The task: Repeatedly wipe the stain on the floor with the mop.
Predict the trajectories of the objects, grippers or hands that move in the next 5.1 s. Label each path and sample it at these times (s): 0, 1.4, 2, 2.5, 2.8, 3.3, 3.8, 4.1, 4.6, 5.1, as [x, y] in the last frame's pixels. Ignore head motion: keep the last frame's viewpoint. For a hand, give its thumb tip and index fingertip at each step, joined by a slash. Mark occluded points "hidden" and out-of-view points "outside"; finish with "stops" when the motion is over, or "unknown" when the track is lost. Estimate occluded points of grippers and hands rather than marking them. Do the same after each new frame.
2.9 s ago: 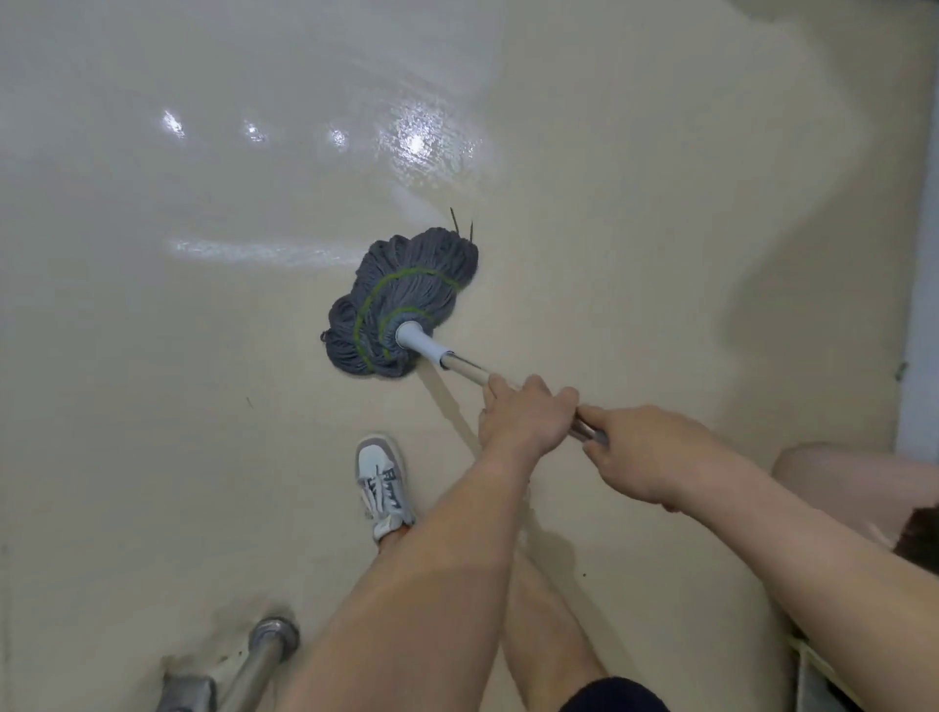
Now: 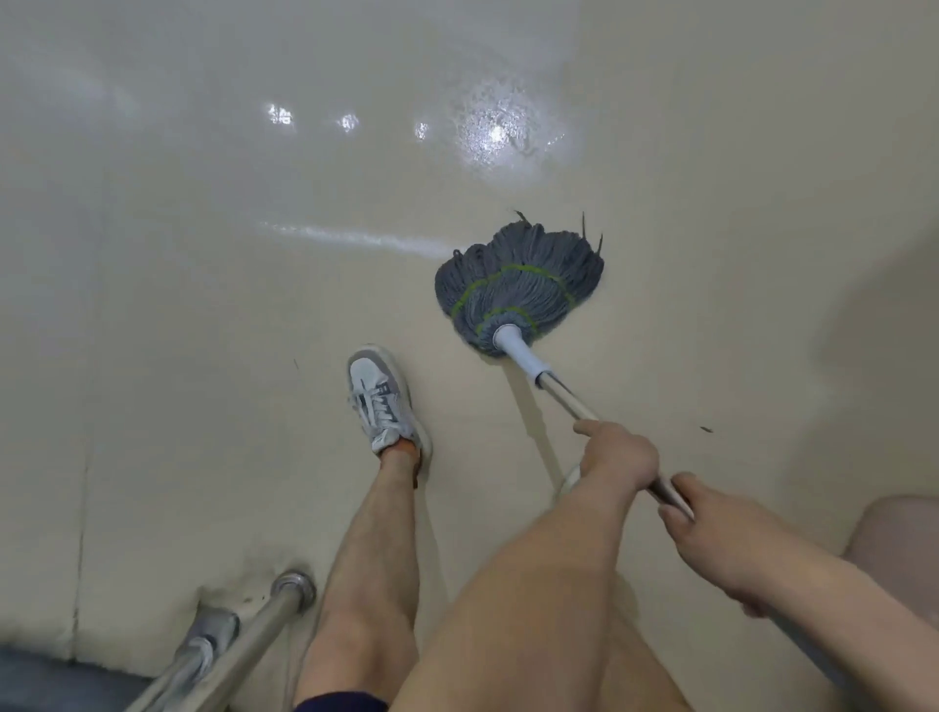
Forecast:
grey string mop with metal handle: [519, 351] [367, 327] [568, 149] outside outside outside outside outside outside outside
left hand: [627, 447]/[584, 430] [484, 399]/[454, 394] [630, 270]/[605, 281] [471, 1]/[461, 27] outside outside outside outside outside outside
right hand: [661, 498]/[681, 513] [500, 445]/[515, 452] [617, 293]/[601, 298] [447, 8]/[445, 30] outside outside outside outside outside outside

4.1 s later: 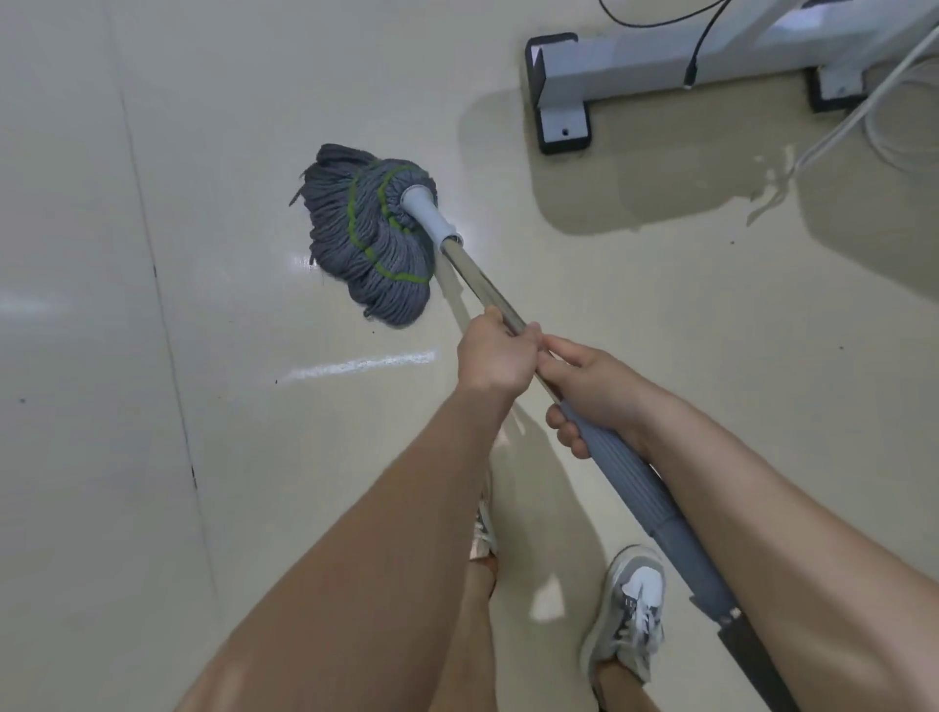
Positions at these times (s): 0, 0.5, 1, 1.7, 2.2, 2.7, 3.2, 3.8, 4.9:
grey string mop with metal handle: [428, 214] [695, 266] [647, 357] [802, 574] [782, 620] [491, 636] outside outside outside
left hand: [534, 322]/[523, 336] [756, 408]/[737, 413] [698, 492]/[664, 483] outside/[832, 709] outside outside outside outside outside
right hand: [531, 347]/[517, 337] [757, 436]/[725, 423] [697, 543]/[671, 516] outside outside outside outside outside outside

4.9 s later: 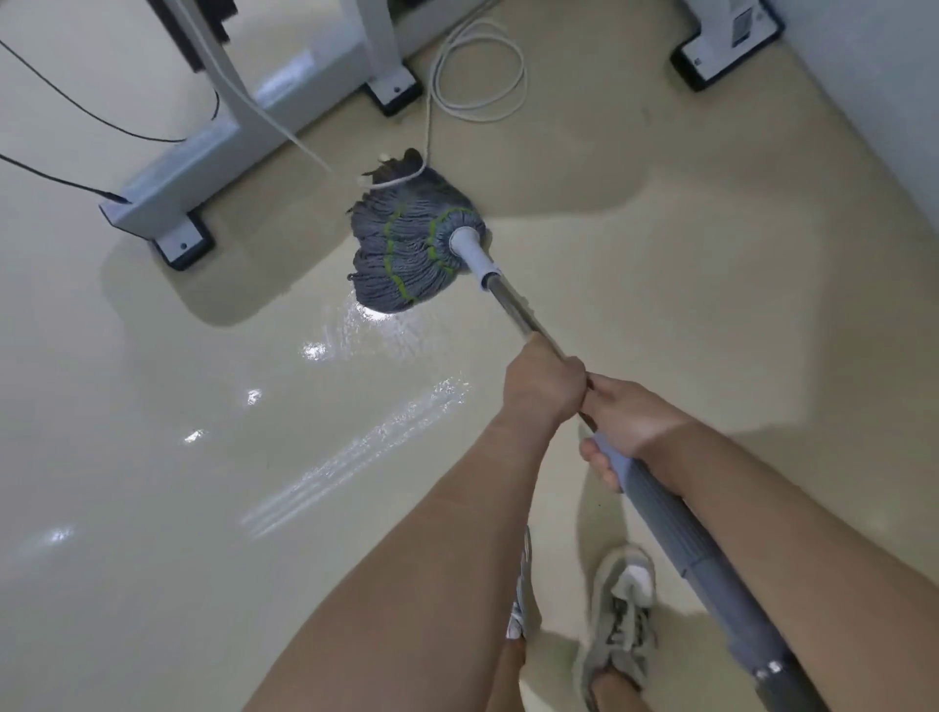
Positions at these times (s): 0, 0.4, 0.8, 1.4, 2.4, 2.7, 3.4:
grey string mop with metal handle: [474, 255] [506, 145] [668, 85] outside outside outside [666, 119]
left hand: [565, 358]/[554, 359] [598, 233]/[592, 243] [761, 191]/[736, 206] [823, 101]/[790, 120] outside/[909, 154] unknown
right hand: [576, 391]/[556, 401] [612, 246]/[590, 257] [788, 194]/[756, 207] [831, 106]/[838, 117] outside outside [733, 259]/[696, 282]

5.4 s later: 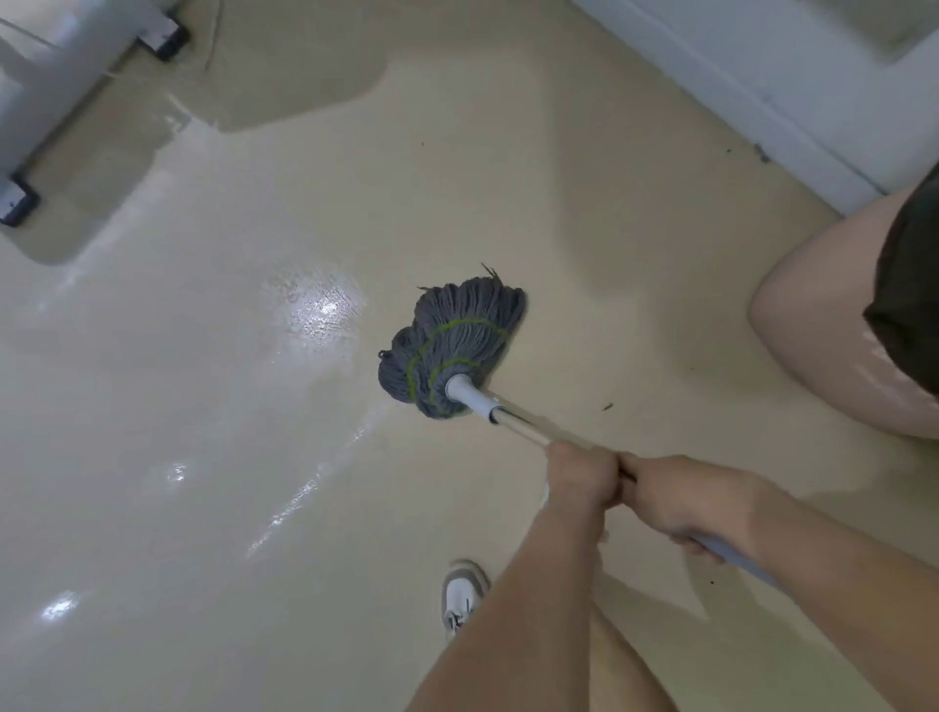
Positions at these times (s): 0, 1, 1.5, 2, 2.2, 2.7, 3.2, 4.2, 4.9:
grey string mop with metal handle: [471, 396] [499, 529] [862, 525] [882, 597] [789, 646] outside outside outside outside
left hand: [598, 460]/[592, 462] [647, 577]/[639, 576] unknown
right hand: [613, 472]/[596, 468] [676, 618]/[660, 601] outside outside outside outside outside outside outside

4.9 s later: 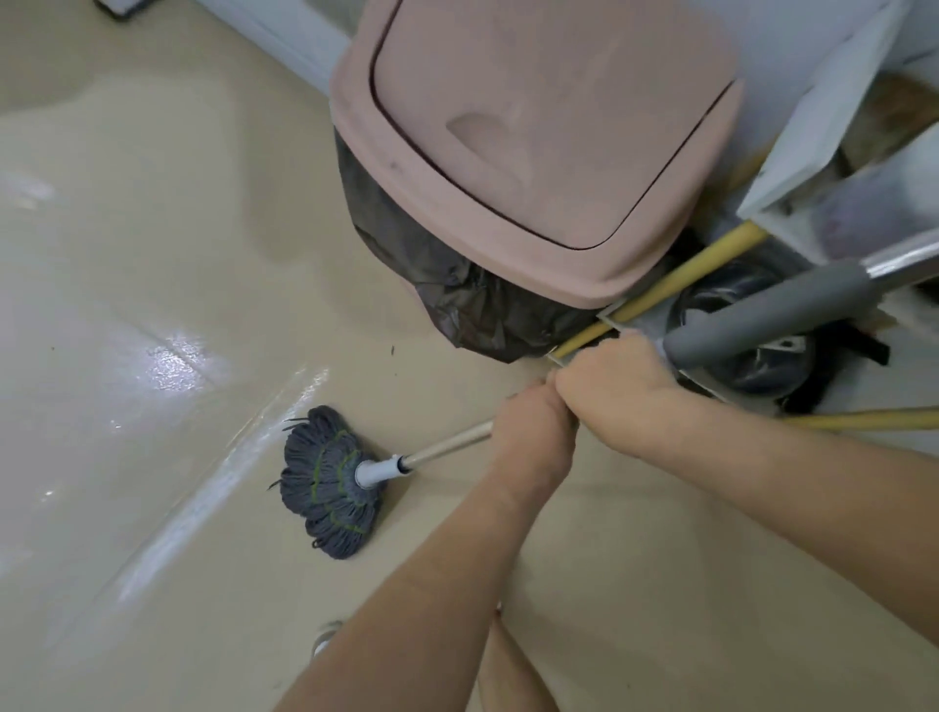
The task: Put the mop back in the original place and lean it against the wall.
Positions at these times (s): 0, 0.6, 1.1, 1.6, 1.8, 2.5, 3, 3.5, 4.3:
grey string mop with metal handle: [381, 470] [452, 368] [402, 312] [488, 368] [563, 419] [734, 545] outside outside outside
left hand: [563, 401]/[560, 389] [570, 332]/[584, 305] [515, 296]/[531, 265] [623, 353]/[621, 332] [697, 379]/[680, 356] [782, 458]/[757, 416] outside outside outside
right hand: [587, 383]/[568, 382] [637, 280]/[668, 327] [590, 231]/[597, 236] [680, 305]/[685, 312] [755, 315]/[776, 324] [830, 400]/[841, 374] outside outside outside

